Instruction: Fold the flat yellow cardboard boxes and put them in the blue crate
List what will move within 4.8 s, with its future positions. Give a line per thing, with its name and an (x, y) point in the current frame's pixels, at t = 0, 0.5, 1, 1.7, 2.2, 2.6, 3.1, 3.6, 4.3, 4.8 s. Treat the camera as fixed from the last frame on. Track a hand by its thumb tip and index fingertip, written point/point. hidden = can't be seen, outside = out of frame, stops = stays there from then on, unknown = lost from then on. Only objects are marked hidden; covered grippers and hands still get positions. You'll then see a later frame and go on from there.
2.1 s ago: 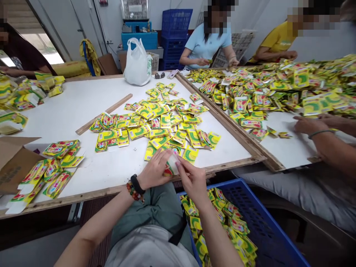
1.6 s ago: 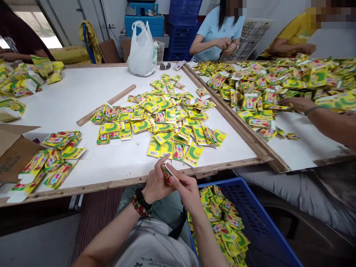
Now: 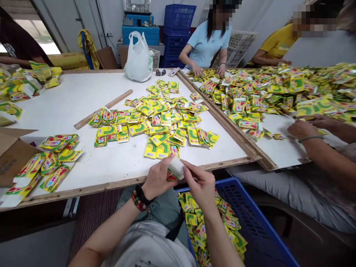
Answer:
yellow cardboard box: (175, 170) (166, 174) (192, 198) hidden hidden hidden hidden hidden hidden hidden
yellow cardboard box: (160, 139) (160, 139) (160, 139) (162, 171) (162, 173) (157, 169) (160, 172) (163, 176) hidden hidden
yellow cardboard box: (150, 150) (150, 150) (150, 150) (150, 150) (150, 150) (150, 150) (150, 150) (150, 150) (155, 157) (160, 172)
left hand: (177, 179)/(171, 156) (174, 182)/(169, 161) (175, 171)/(174, 154) (167, 177)/(160, 159) (167, 177)/(161, 169) (166, 177)/(161, 165) (166, 176)/(160, 166) (167, 180)/(162, 152) (154, 162)/(154, 147) (163, 176)/(159, 163)
right hand: (183, 168)/(178, 161) (167, 170)/(165, 163) (186, 184)/(185, 175) (166, 167)/(163, 159) (165, 169)/(165, 158) (158, 174)/(155, 163) (157, 175)/(156, 161) (171, 180)/(166, 167) (160, 155)/(156, 165) (160, 168)/(156, 156)

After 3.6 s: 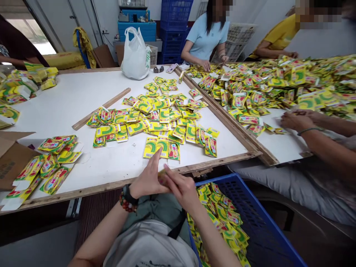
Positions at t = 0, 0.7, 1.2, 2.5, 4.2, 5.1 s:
yellow cardboard box: (150, 148) (155, 157) (160, 171) hidden hidden hidden
yellow cardboard box: (174, 151) (174, 151) (174, 151) (176, 150) (163, 175) hidden
yellow cardboard box: (162, 148) (162, 148) (162, 148) (162, 148) (162, 148) (155, 149)
left hand: (168, 179)/(162, 151) (155, 161)/(153, 146) (164, 175)/(159, 162) (159, 164)/(173, 153) (171, 184)/(162, 168) (166, 161)/(154, 145)
right hand: (172, 179)/(166, 166) (159, 154)/(156, 165) (160, 168)/(156, 156) (185, 156)/(179, 148) (165, 176)/(160, 165) unknown

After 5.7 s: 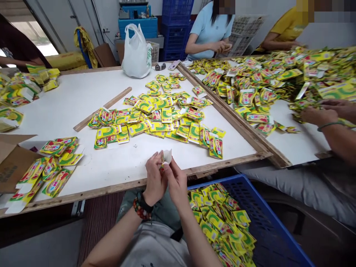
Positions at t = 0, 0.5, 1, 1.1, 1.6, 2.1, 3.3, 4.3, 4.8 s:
yellow cardboard box: (165, 162) (167, 177) (164, 173) (163, 173) (170, 181) hidden hidden hidden hidden
yellow cardboard box: (216, 147) (216, 147) (216, 147) (216, 147) (216, 147) (201, 149) (164, 170) hidden hidden
yellow cardboard box: (205, 136) (205, 136) (205, 136) (205, 136) (205, 136) (205, 136) (205, 136) (188, 145) (174, 160)
left hand: (166, 168)/(162, 158) (173, 178)/(171, 166) (170, 175)/(164, 162) (172, 177)/(164, 162) (181, 190)/(172, 168) (183, 173)/(176, 157) (172, 176)/(164, 165) (173, 157)/(164, 147) (177, 161)/(174, 143)
right hand: (164, 166)/(164, 154) (168, 174)/(165, 161) (164, 170)/(160, 160) (165, 168)/(162, 159) (177, 179)/(172, 170) (192, 154)/(213, 139) (165, 165)/(161, 158) (191, 156)/(188, 149) (180, 150)/(181, 142)

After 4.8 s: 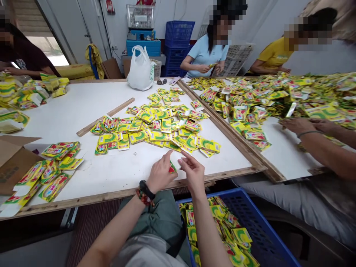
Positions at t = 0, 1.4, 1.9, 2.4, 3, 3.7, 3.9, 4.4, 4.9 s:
yellow cardboard box: (172, 168) (164, 181) (199, 207) hidden hidden hidden hidden hidden hidden
yellow cardboard box: hidden hidden hidden (194, 151) (165, 179) (162, 177) (205, 214) hidden hidden
yellow cardboard box: hidden hidden hidden (179, 151) (160, 165) stops
yellow cardboard box: hidden hidden hidden hidden hidden hidden hidden (197, 155) (167, 180)
left hand: (174, 171)/(172, 152) (171, 184)/(165, 176) (180, 202)/(171, 174) (172, 181)/(163, 162) (170, 185)/(163, 171) (170, 187)/(167, 172) (173, 192)/(168, 173) (172, 183)/(166, 165) (171, 188)/(164, 169)
right hand: (178, 159)/(179, 152) (164, 179)/(161, 169) (189, 184)/(186, 176) (189, 153)/(191, 145) (167, 175)/(162, 164) (163, 184)/(158, 173) (193, 178)/(196, 169) (204, 155)/(201, 153) (167, 175)/(163, 165)

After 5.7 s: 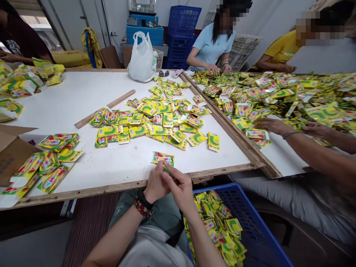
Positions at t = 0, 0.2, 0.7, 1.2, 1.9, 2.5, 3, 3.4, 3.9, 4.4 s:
yellow cardboard box: (164, 159) (164, 159) (159, 154) (160, 170) (162, 174) (205, 204) hidden hidden hidden hidden
yellow cardboard box: hidden hidden hidden hidden hidden (139, 129) (159, 167) (162, 175) (160, 170) (209, 216)
left hand: (173, 177)/(168, 164) (173, 182)/(169, 167) (155, 166)/(144, 154) (167, 171)/(155, 160) (170, 178)/(163, 167) (148, 144)/(151, 135) (166, 173)/(156, 153) (168, 179)/(161, 162) (166, 175)/(161, 168) (163, 137)/(164, 128)
right hand: (164, 173)/(162, 162) (172, 180)/(166, 170) (158, 161)/(161, 146) (167, 168)/(160, 167) (163, 168)/(161, 161) (200, 191)/(199, 180) (166, 166)/(159, 164) (163, 172)/(157, 164) (157, 171)/(156, 158) (197, 185)/(197, 179)

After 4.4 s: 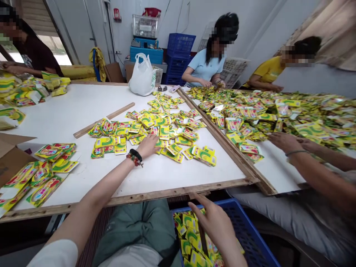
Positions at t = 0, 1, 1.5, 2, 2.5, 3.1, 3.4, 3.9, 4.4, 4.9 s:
yellow cardboard box: (157, 142) (154, 190) (155, 191) hidden hidden hidden hidden hidden hidden hidden
yellow cardboard box: hidden (151, 147) (151, 147) (156, 151) (151, 181) (160, 192) (157, 191) (157, 192) (167, 206) hidden
left hand: (159, 150)/(160, 141) (161, 197)/(156, 178) (160, 197)/(158, 185) (153, 158)/(154, 151) (159, 183)/(145, 168) (166, 201)/(162, 182) (166, 197)/(159, 185) (165, 198)/(159, 187) (159, 194)/(159, 177) (108, 142)/(107, 133)
right hand: (191, 202)/(192, 194) (154, 189)/(150, 180) (152, 191)/(149, 178) (176, 189)/(173, 177) (156, 192)/(150, 181) (158, 193)/(155, 182) (157, 185)/(154, 176) (158, 187)/(155, 178) (175, 202)/(169, 188) (164, 195)/(162, 184)

